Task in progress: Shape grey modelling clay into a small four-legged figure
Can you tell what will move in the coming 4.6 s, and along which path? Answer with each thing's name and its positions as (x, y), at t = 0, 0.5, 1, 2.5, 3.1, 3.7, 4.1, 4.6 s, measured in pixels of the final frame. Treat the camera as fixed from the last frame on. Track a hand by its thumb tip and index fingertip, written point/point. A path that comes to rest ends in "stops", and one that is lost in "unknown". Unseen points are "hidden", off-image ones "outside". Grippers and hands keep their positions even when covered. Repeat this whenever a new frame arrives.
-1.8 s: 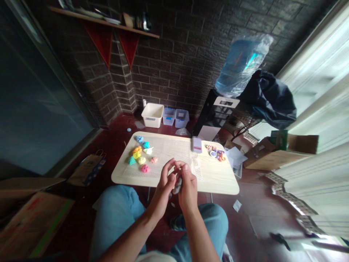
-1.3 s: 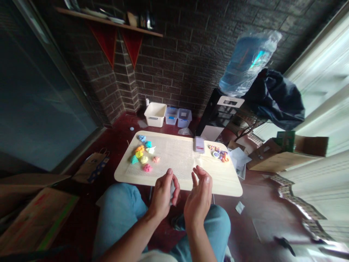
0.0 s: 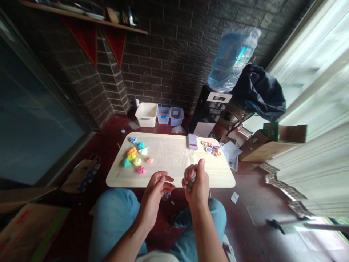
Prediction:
grey modelling clay: (191, 180) (185, 186) (171, 194) (189, 173) (188, 184) (170, 189) (158, 185) (167, 176)
left hand: (164, 176)/(167, 175) (167, 176)/(169, 173) (173, 173)/(178, 178) (167, 175)/(169, 169) (168, 173)/(173, 172) (169, 168)/(176, 175) (163, 162)/(164, 181) (160, 160)/(172, 160)
right hand: (202, 160)/(191, 175) (190, 163)/(183, 184) (187, 179)/(185, 167) (196, 159)/(188, 163) (192, 162)/(185, 183) (194, 173)/(187, 165) (196, 174)/(185, 169) (170, 178)/(166, 166)

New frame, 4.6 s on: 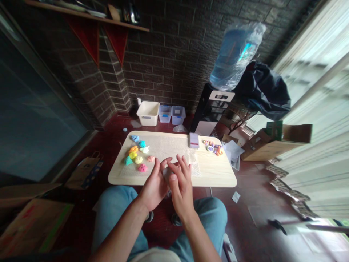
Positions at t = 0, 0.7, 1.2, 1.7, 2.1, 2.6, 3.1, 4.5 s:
grey modelling clay: (167, 175) (189, 175) (194, 176) (182, 167) (176, 170) (177, 171) (180, 173) (176, 173)
left hand: (160, 158)/(173, 158) (165, 165)/(172, 165) (171, 172)/(172, 170) (172, 173)/(171, 164) (175, 178)/(176, 161) (175, 176)/(176, 169) (173, 180)/(177, 178) (173, 178)/(179, 177)
right hand: (170, 176)/(166, 164) (197, 155)/(188, 167) (195, 156)/(192, 173) (189, 162)/(186, 159) (181, 166)/(176, 162) (180, 172)/(173, 164) (175, 173)/(172, 169) (175, 174)/(175, 177)

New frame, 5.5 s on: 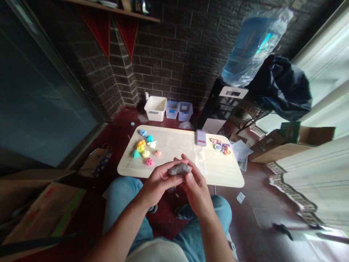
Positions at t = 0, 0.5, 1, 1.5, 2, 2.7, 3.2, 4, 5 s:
grey modelling clay: (180, 170) (180, 173) (177, 174) (175, 174) (177, 176) (179, 174) (181, 175) (183, 175) (183, 181)
left hand: (184, 175)/(187, 160) (186, 182)/(190, 163) (178, 166)/(183, 163) (181, 171)/(183, 164) (178, 167)/(186, 162) (183, 178)/(188, 155) (188, 189)/(189, 158) (178, 180)/(187, 167) (184, 186)/(183, 177)
right hand: (188, 173)/(185, 157) (184, 174)/(182, 169) (180, 177)/(178, 160) (186, 168)/(176, 164) (182, 170)/(179, 170) (185, 168)/(176, 169) (183, 172)/(178, 173) (183, 178)/(186, 163) (181, 185)/(184, 180)

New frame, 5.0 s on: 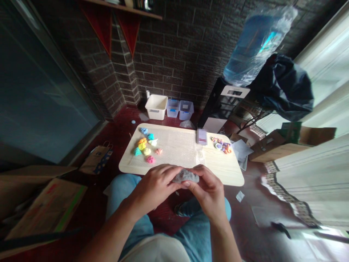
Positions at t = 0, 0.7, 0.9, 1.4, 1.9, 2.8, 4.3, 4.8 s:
grey modelling clay: (185, 177) (182, 171) (177, 174) (164, 170) (181, 177) (185, 179) (182, 167) (188, 158)
left hand: (186, 182)/(185, 173) (187, 165)/(190, 155) (183, 164)/(188, 161) (169, 144)/(165, 165) (182, 153)/(192, 152) (175, 143)/(187, 132) (180, 143)/(188, 134) (186, 134)/(190, 125)
right hand: (184, 181)/(186, 176) (187, 166)/(190, 159) (190, 166)/(198, 157) (205, 166)/(197, 164) (205, 155)/(194, 146) (202, 156)/(198, 137) (202, 149)/(196, 135) (203, 142)/(196, 129)

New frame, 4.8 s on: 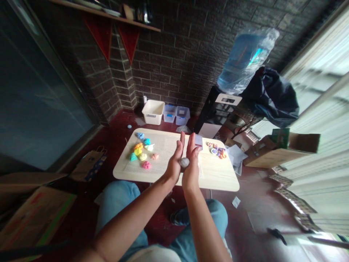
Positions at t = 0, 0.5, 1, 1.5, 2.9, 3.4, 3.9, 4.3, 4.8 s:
grey modelling clay: (184, 163) (188, 164) (189, 165) (175, 166) (176, 175) (177, 173) (183, 165) (171, 168) (165, 172)
left hand: (182, 140)/(186, 131) (182, 151)/(191, 143) (179, 150)/(195, 146) (164, 149)/(173, 148) unknown
right hand: (198, 148)/(192, 135) (205, 146)/(201, 136) (203, 149)/(200, 141) (212, 149)/(200, 144) (185, 164)/(187, 148) (189, 159)/(190, 144) (203, 144)/(205, 135) (195, 146)/(187, 143) (176, 168)/(170, 187)

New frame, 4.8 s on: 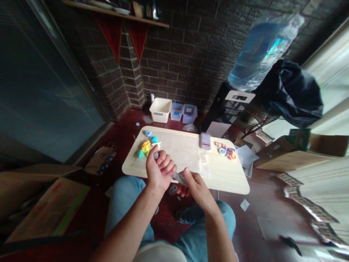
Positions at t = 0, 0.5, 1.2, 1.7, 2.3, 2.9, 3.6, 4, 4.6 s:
grey modelling clay: (172, 172) (169, 168) (178, 167) (177, 167) (193, 166) (181, 162) (175, 168) (172, 166) (180, 161)
left hand: (159, 146)/(158, 164) (158, 143)/(164, 160) (170, 150)/(186, 142) (171, 149)/(187, 142) (177, 153)/(192, 144) (188, 162)/(193, 150) (171, 147)/(187, 142) (172, 151)/(185, 145) (177, 156)/(187, 150)
right hand: (184, 168)/(177, 186) (179, 172)/(177, 186) (191, 159)/(187, 142) unknown

